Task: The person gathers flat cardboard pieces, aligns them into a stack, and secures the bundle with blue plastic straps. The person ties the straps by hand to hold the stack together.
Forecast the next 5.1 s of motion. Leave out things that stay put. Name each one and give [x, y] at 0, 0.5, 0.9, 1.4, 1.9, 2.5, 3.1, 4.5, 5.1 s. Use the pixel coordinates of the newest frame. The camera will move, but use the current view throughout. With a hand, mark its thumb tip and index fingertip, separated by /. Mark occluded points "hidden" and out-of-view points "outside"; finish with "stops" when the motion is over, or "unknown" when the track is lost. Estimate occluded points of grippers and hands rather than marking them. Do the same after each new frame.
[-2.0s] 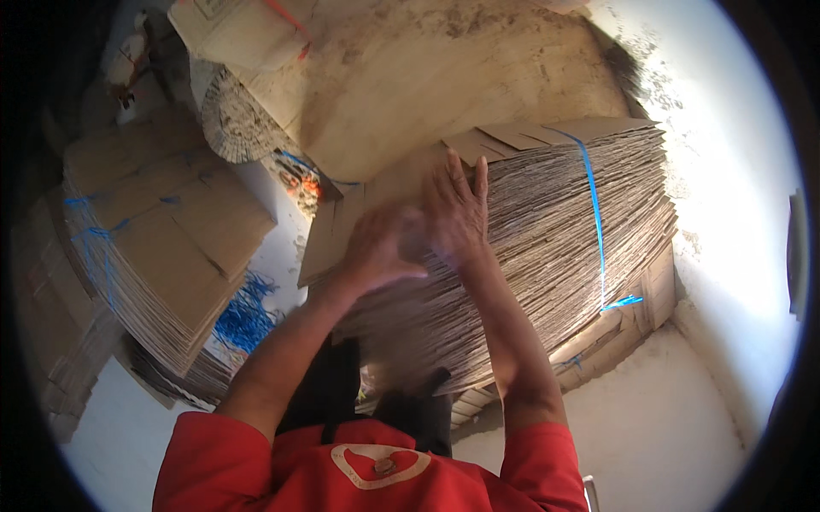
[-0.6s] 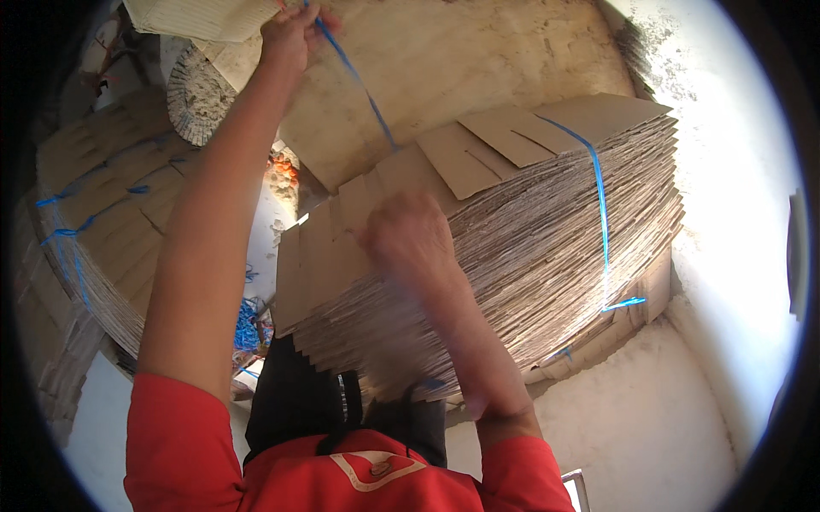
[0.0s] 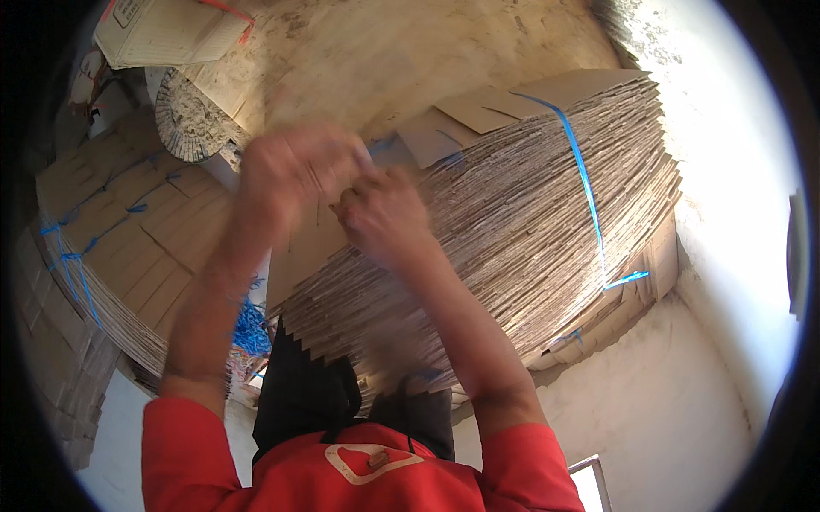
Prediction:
blue plastic strap: [378, 145] [587, 450] [588, 412] [554, 359] [579, 396] [573, 391] [556, 331] stops
left hand: [342, 158]/[349, 152] outside/[515, 506] [531, 444]/[538, 441] [528, 378]/[537, 375] [578, 394]/[590, 377] [486, 327]/[504, 318] [532, 348]/[533, 344] [530, 338]/[534, 339] [531, 336]/[535, 338]
right hand: [349, 216]/[353, 210] [348, 201]/[349, 194] [463, 355]/[477, 339] [495, 354]/[501, 344] [549, 378]/[540, 373] [542, 387]/[515, 382] [489, 341]/[510, 328] [511, 286]/[518, 282] [520, 286]/[535, 282]

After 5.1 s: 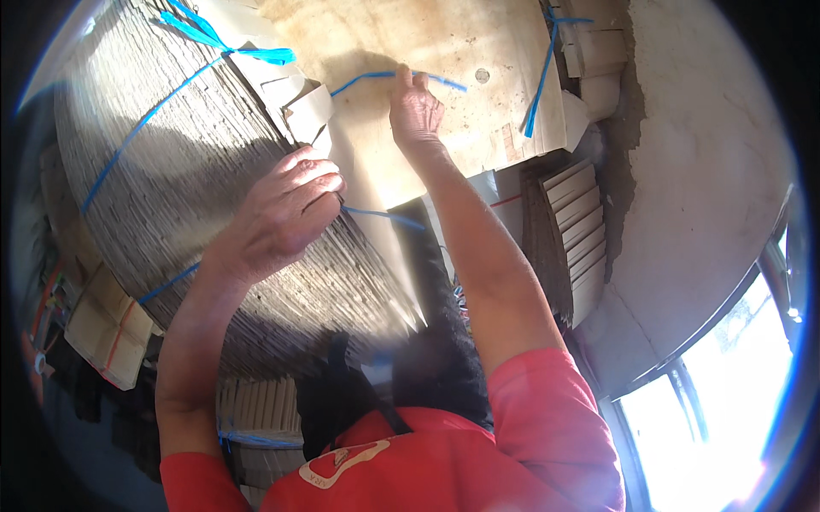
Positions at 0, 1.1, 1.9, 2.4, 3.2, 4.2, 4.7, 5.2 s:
blue plastic strap: [186, 271] [194, 268] [220, 257] [222, 256] [219, 251] [182, 265] [219, 237] [212, 240]
left hand: [324, 208]/[330, 202] [332, 211]/[334, 208] [345, 213]/[363, 187] [332, 203]/[327, 197] [352, 154]/[349, 151] [287, 194]/[276, 215] [334, 187]/[337, 183] [319, 198]/[297, 212]
right hand: [401, 99]/[403, 73] [396, 110]/[384, 123] [342, 179]/[344, 188] [348, 165]/[345, 158] [349, 194]/[342, 173] [335, 166]/[366, 179] [334, 158]/[341, 174] [321, 159]/[338, 175]

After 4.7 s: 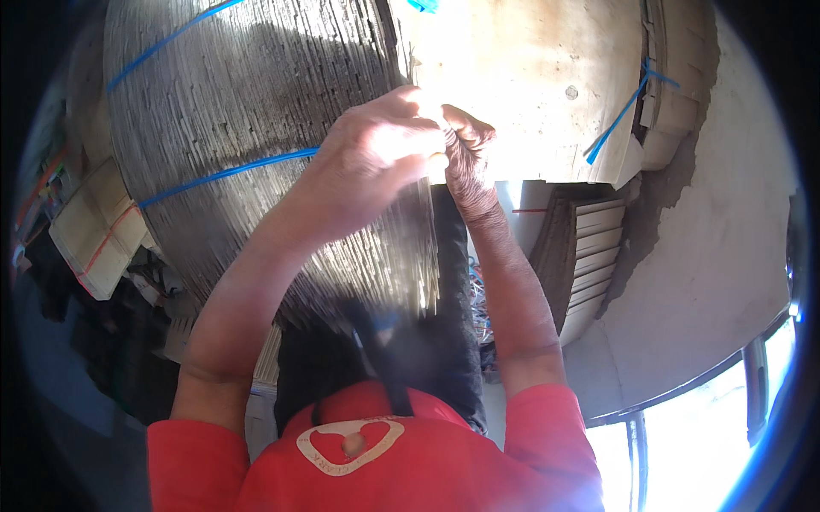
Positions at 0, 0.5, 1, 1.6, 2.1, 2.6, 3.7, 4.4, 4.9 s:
blue plastic strap: [269, 160] [265, 160] [249, 166] [256, 161] [327, 167] [342, 163] [263, 170] [256, 174] [206, 188]
left hand: [427, 146]/[429, 143] [411, 152]/[379, 159] [381, 160]/[348, 161] [377, 165]/[347, 167] [292, 218]/[292, 210] [329, 178]/[303, 178] [492, 177]/[507, 151] [395, 192]/[403, 182] [366, 134]/[393, 116]
right hand: [430, 116]/[424, 134] [422, 112]/[423, 135] [454, 176]/[428, 152] [452, 126]/[431, 153] [404, 126]/[435, 162] [419, 175]/[425, 163] [440, 153]/[431, 140] [409, 176]/[411, 161] [406, 139]/[405, 144]

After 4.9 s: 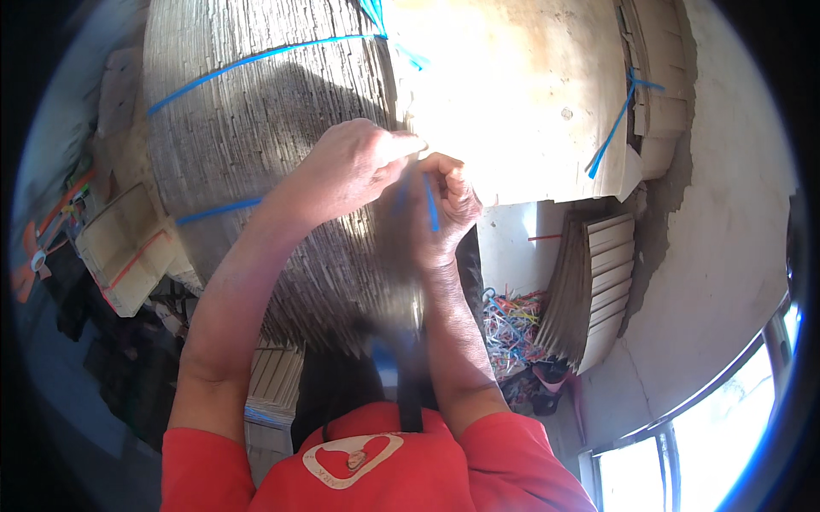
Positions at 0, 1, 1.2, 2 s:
stack of flat cardboard pieces: [275, 141] [275, 141] [275, 141] [291, 136]
blue plastic strap: [250, 202] [253, 201] [258, 201] [291, 187]
left hand: [391, 159]/[413, 144] [381, 165]/[378, 162] [379, 168]/[384, 155] [203, 181]/[189, 182]
right hand: [425, 163]/[424, 167] [436, 166]/[420, 171] [449, 164]/[437, 155] [396, 117]/[469, 94]

